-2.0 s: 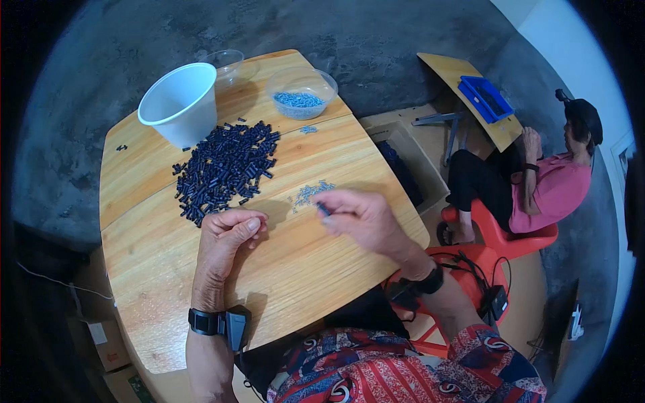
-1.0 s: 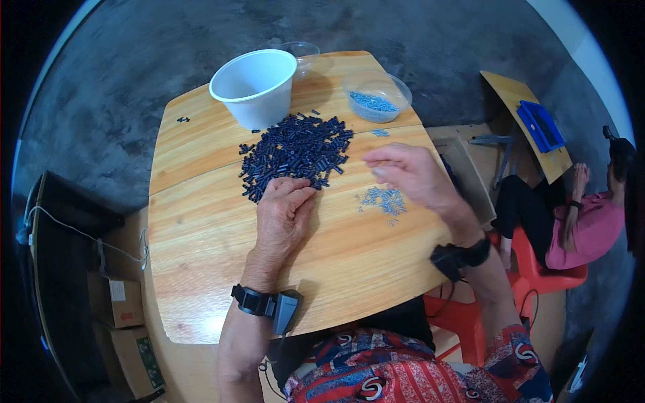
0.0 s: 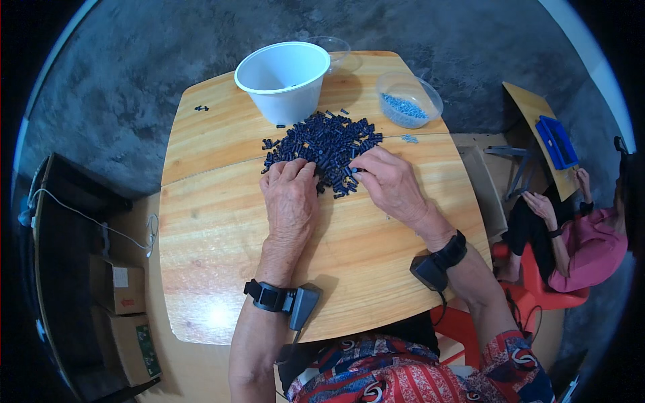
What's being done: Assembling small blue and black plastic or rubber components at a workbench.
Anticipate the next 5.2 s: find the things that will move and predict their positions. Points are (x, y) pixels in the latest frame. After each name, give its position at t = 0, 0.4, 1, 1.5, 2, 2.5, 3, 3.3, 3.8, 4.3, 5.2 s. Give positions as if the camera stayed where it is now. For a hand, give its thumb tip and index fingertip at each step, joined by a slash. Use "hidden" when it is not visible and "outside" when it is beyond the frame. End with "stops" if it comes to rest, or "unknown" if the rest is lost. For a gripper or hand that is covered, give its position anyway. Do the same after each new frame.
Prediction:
black cylindrical plastic sleeve: (354, 170) (367, 183) (364, 203) (361, 193) (367, 180) (366, 198) (365, 190) (363, 197) (375, 196) (359, 202) (360, 209)
black cylindrical plastic sleeve: hidden hidden hidden (342, 230) (343, 222) (344, 213) (345, 205) (348, 214) (356, 227) (344, 216) hidden
left hand: (311, 179)/(312, 165) (321, 169)/(320, 158) (310, 167)/(313, 160) (339, 234)/(338, 226) (344, 206)/(349, 199) (346, 234)/(344, 228) (338, 205)/(343, 202) (341, 214)/(348, 207) (351, 228)/(356, 223) (340, 219)/(346, 212) (347, 221)/(349, 216)
right hand: (362, 173)/(360, 169) (371, 187)/(369, 181) (370, 208)/(367, 203) (363, 198)/(362, 194) (369, 184)/(368, 180) (367, 202)/(364, 199) (366, 197)/(360, 190) (365, 201)/(359, 193) (379, 197)/(376, 191) (365, 202)/(362, 199) (384, 183)/(385, 183)

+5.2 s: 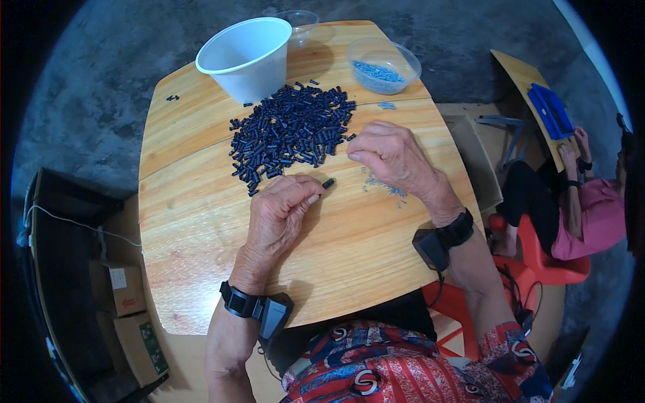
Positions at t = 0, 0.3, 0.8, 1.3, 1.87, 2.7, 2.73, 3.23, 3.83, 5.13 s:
black cylindrical plastic sleeve: hidden hidden (331, 214) (336, 210) (334, 206) (326, 193) (325, 192) (320, 190) (324, 190) (329, 193)
tiny metal spring: hidden hidden hidden hidden hidden (341, 157) (339, 157) (326, 183) (329, 181) (332, 185)
left hand: (319, 197)/(321, 191) (300, 181)/(303, 175) (331, 217)/(335, 208) (333, 212)/(338, 205) (333, 210)/(337, 202) (324, 197)/(330, 185) (323, 196)/(329, 185) (317, 196)/(322, 186) (322, 197)/(328, 185) (324, 199)/(331, 190)
right hand: (358, 153)/(360, 153) (370, 152)/(369, 152) (354, 168)/(355, 168) (364, 162)/(360, 162) (359, 167)/(361, 165) (354, 151)/(345, 147) (352, 153)/(342, 150) (331, 180)/(323, 178) (335, 175)/(326, 175) (332, 182)/(329, 180)

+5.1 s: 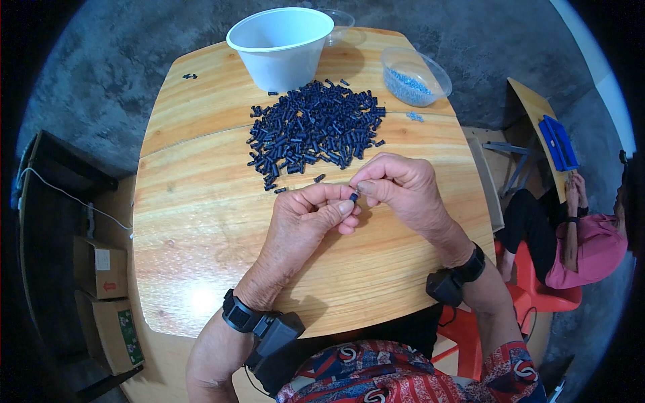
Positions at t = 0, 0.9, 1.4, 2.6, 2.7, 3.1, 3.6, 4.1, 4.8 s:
black cylindrical plastic sleeve: (354, 197) (332, 187) (336, 192) (349, 200) (351, 200) (350, 200) (350, 197) (351, 203) (353, 201)
tiny metal spring: (358, 189) (367, 175) hidden (351, 195) (352, 195) (351, 193) (349, 191) (352, 193) (355, 194)
left hand: (348, 203)/(356, 196) (325, 186)/(334, 176) (325, 188)/(329, 179) (345, 205)/(348, 197) (345, 206)/(348, 198) (344, 203)/(349, 197) (343, 202)/(348, 196) (347, 205)/(350, 198) (344, 201)/(354, 197)
right hand: (358, 187)/(355, 184) (373, 167)/(366, 167) (347, 213)/(345, 208) (355, 193)/(353, 187) (355, 194)/(354, 187) (359, 193)/(357, 187) (356, 192)/(353, 186) (356, 193)/(363, 190) (362, 190)/(360, 187)

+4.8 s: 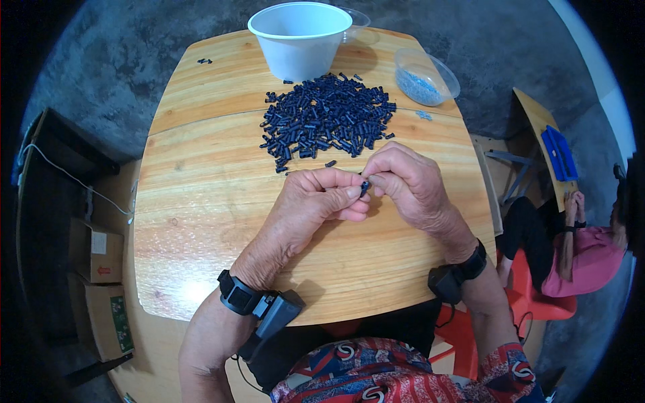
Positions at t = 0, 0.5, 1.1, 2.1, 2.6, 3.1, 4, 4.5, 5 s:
black cylindrical plastic sleeve: (364, 188) (361, 189) (361, 190) (354, 188) (354, 182) (358, 189) (321, 153) (329, 160) (341, 170)
small black plastic plug: (362, 195) (362, 195) (362, 195) (362, 195) (362, 195) (362, 195) (362, 195) (359, 193) (375, 162)
left hand: (356, 187)/(365, 184) (354, 188)/(362, 184) (354, 188)/(361, 185) (348, 187)/(353, 181) (346, 181)/(352, 175) (355, 190)/(357, 184) (318, 159)/(322, 153) (325, 164)/(328, 157) (339, 175)/(340, 170)
right hand: (373, 178)/(372, 174) (370, 181)/(369, 177) (372, 180)/(377, 178) (369, 192)/(364, 180) (370, 179)/(364, 173) (368, 180)/(364, 178) (383, 173)/(381, 167) (373, 198)/(373, 194) (382, 165)/(375, 153)

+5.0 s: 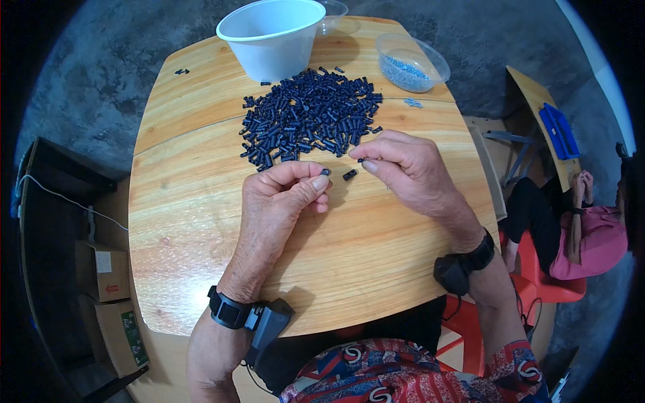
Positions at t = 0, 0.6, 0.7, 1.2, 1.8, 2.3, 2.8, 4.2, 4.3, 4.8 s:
black cylindrical plastic sleeve: (326, 172) (343, 187) (345, 187) (347, 188) (348, 192) (344, 192) (346, 189) (346, 186) (344, 183) (338, 181)
small black plastic plug: (361, 160) (356, 181) (353, 183) (350, 184) (348, 187) (347, 189) (348, 186) (346, 177) (346, 177) (340, 178)
left hand: (323, 178)/(325, 173) (339, 193)/(341, 185) (340, 192)/(342, 184) (343, 195)/(344, 187) (345, 195)/(349, 190) (342, 194)/(344, 190) (342, 194)/(345, 187) (342, 190)/(345, 185) (339, 188)/(341, 183) (333, 185)/(335, 180)
right hand: (369, 163)/(360, 151) (357, 174)/(355, 168) (355, 175)/(353, 170) (352, 179)/(353, 174) (354, 185)/(361, 178) (351, 187)/(358, 182) (350, 181)/(355, 180) (351, 179)/(356, 179) (351, 176)/(352, 175) (347, 197)/(343, 176)

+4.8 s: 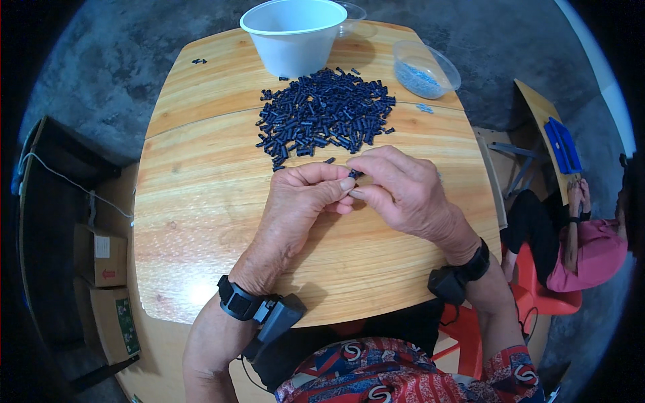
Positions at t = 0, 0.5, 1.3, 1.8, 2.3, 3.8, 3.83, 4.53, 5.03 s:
left hand: (347, 179)/(350, 175) (353, 181)/(358, 181) (357, 178)/(367, 187) (350, 180)/(359, 193) (358, 184)/(367, 203) (340, 197)/(353, 209) (340, 198)/(353, 207) (343, 189)/(352, 205) (336, 197)/(337, 199)
right hand: (361, 192)/(359, 170) (364, 191)/(368, 172) (368, 191)/(375, 182) (364, 184)/(373, 170) (364, 194)/(378, 192) (347, 215)/(343, 173) (346, 215)/(339, 173) (341, 207)/(333, 148) (337, 211)/(318, 169)

